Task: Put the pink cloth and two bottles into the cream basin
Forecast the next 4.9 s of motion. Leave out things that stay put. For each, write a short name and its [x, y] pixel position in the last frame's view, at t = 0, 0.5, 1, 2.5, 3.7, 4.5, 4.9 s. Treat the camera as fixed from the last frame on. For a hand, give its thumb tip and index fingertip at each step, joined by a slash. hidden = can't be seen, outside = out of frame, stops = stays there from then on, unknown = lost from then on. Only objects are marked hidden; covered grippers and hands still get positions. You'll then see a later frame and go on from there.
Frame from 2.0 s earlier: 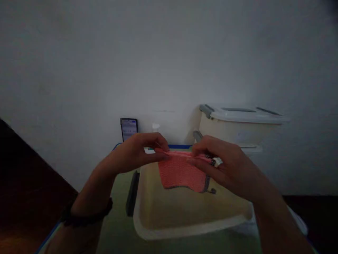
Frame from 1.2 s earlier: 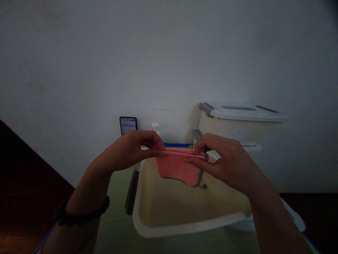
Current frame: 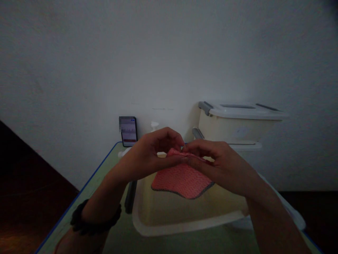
pink cloth with checkered trim: [182, 177] [193, 153] [187, 153] [186, 163] [185, 158] [183, 166] [188, 167]
left hand: [186, 162]/[181, 149] [180, 167]/[178, 159] [177, 162]/[181, 144] [164, 158]/[173, 152] [165, 166]/[172, 157] [167, 151]/[169, 151] [179, 156]/[174, 160]
right hand: [183, 159]/[178, 157] [207, 134]/[205, 133] [193, 154]/[193, 161] [207, 160]/[198, 154] [198, 146]/[193, 152] [182, 149]/[178, 154] [191, 157]/[188, 156]

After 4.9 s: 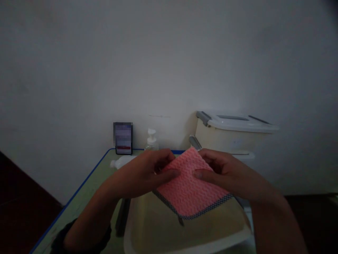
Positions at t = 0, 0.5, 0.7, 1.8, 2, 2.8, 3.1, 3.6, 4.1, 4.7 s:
pink cloth with checkered trim: [190, 185] [196, 191] [194, 198] [191, 200] [186, 193] [183, 194] [185, 188] [181, 186] stops
left hand: [181, 172]/[175, 176] [187, 180]/[188, 173] [187, 179]/[183, 179] [179, 181]/[173, 179] [179, 172]/[175, 172] [180, 172]/[176, 169] [180, 173]/[179, 175] [183, 175]/[178, 180] [181, 171]/[173, 178] [180, 178]/[174, 181]
right hand: [193, 174]/[189, 172] [192, 184]/[200, 193] [190, 186]/[192, 191] [193, 185]/[187, 185] [186, 176]/[181, 179] [188, 182]/[189, 173] [187, 177]/[190, 170] [185, 186]/[185, 176] [184, 183]/[186, 172] [186, 183]/[178, 176]

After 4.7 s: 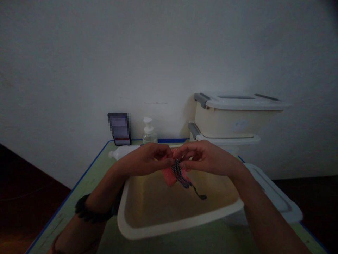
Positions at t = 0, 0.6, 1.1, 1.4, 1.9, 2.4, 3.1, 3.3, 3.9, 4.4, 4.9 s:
pink cloth with checkered trim: [176, 171] [179, 165] [178, 162] [175, 160] [177, 151] [175, 153] [178, 166] [179, 170] [174, 180] stops
cream plastic basin: [177, 190] [177, 190] [177, 190] [177, 190] [177, 190] [177, 190] [177, 190] [177, 190] [179, 185] [177, 181] [177, 181]
left hand: [175, 163]/[168, 166] [172, 157]/[170, 161] [163, 147]/[165, 151] [156, 140]/[157, 144] [153, 126]/[151, 130] [157, 130]/[154, 130] [151, 160]/[162, 163] unknown
right hand: [180, 168]/[172, 161] [185, 152]/[179, 152] [184, 152]/[189, 150] [190, 145]/[187, 140] [200, 133]/[195, 132] [195, 139]/[192, 136] [201, 160]/[196, 160] [203, 159]/[198, 162] [195, 158]/[191, 160] [194, 162]/[188, 163] [191, 161]/[186, 162]

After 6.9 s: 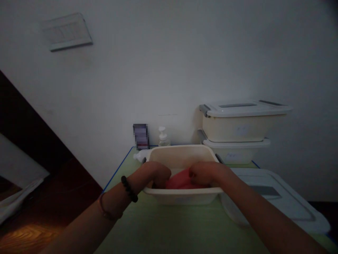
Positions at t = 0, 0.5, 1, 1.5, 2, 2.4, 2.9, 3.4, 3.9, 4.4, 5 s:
pink cloth with checkered trim: [180, 181] [182, 168] [185, 150] [179, 154] [185, 157] [183, 158] [188, 163] [187, 162] [187, 159] [188, 162] [191, 153]
left hand: [170, 186]/[169, 182] [177, 169]/[178, 162] [168, 149]/[166, 140] [173, 137]/[171, 135] [180, 142]/[182, 144] [179, 141]/[181, 143] [186, 147]/[183, 147] [185, 154]/[181, 151] [184, 147]/[181, 144] [189, 150]/[187, 146] [184, 147]/[183, 148]
right hand: [191, 185]/[191, 180] [187, 176]/[178, 160] [191, 145]/[197, 145] [190, 146]/[188, 137] [195, 138]/[197, 146] [199, 140]/[199, 129] [195, 150]/[194, 147] [201, 146]/[197, 146] [198, 141]/[196, 141] [195, 145]/[194, 144] [205, 131]/[206, 129]

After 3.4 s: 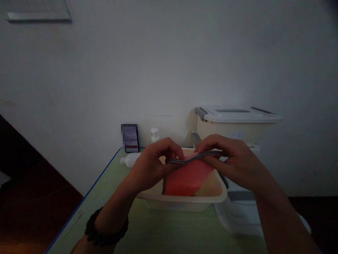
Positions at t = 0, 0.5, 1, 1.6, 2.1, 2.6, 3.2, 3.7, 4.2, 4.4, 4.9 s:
pink cloth with checkered trim: [186, 175] [187, 172] [188, 175] [190, 163] [197, 157] [183, 164] [174, 167] [178, 168] [179, 156] [185, 151] [178, 156]
left hand: [184, 165]/[179, 162] [184, 157]/[180, 153] [189, 161]/[185, 155] [182, 156]/[180, 156] [179, 160]/[175, 162] unknown
right hand: [202, 156]/[198, 156] [199, 150]/[197, 150] [196, 155]/[195, 154] [206, 139]/[208, 137] [216, 131]/[217, 128] [198, 152]/[193, 153] [188, 144]/[181, 148] [190, 145]/[188, 171] [192, 142]/[189, 150] [198, 137]/[194, 136] [188, 141]/[187, 139]

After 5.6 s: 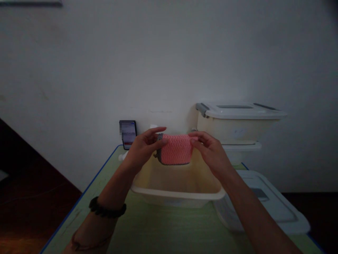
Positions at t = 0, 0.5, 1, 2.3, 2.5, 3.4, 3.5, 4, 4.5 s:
pink cloth with checkered trim: [175, 150] [177, 150] [176, 150] [189, 174] [190, 172] [179, 159] [179, 155] [170, 163] [173, 154]
left hand: [169, 141]/[167, 130] [169, 145]/[167, 131] [170, 141]/[166, 134] [187, 159]/[188, 137] [188, 163]/[187, 141] [139, 126]/[140, 132] [133, 125]/[136, 128] [145, 134]/[146, 137] [142, 127]/[145, 136]
right hand: [190, 140]/[189, 137] [190, 139]/[188, 130] [189, 138]/[184, 138] [188, 159]/[184, 151] [194, 153]/[188, 147] [221, 157]/[227, 161] [225, 153]/[231, 156] [224, 139]/[216, 139] [216, 143]/[210, 123]

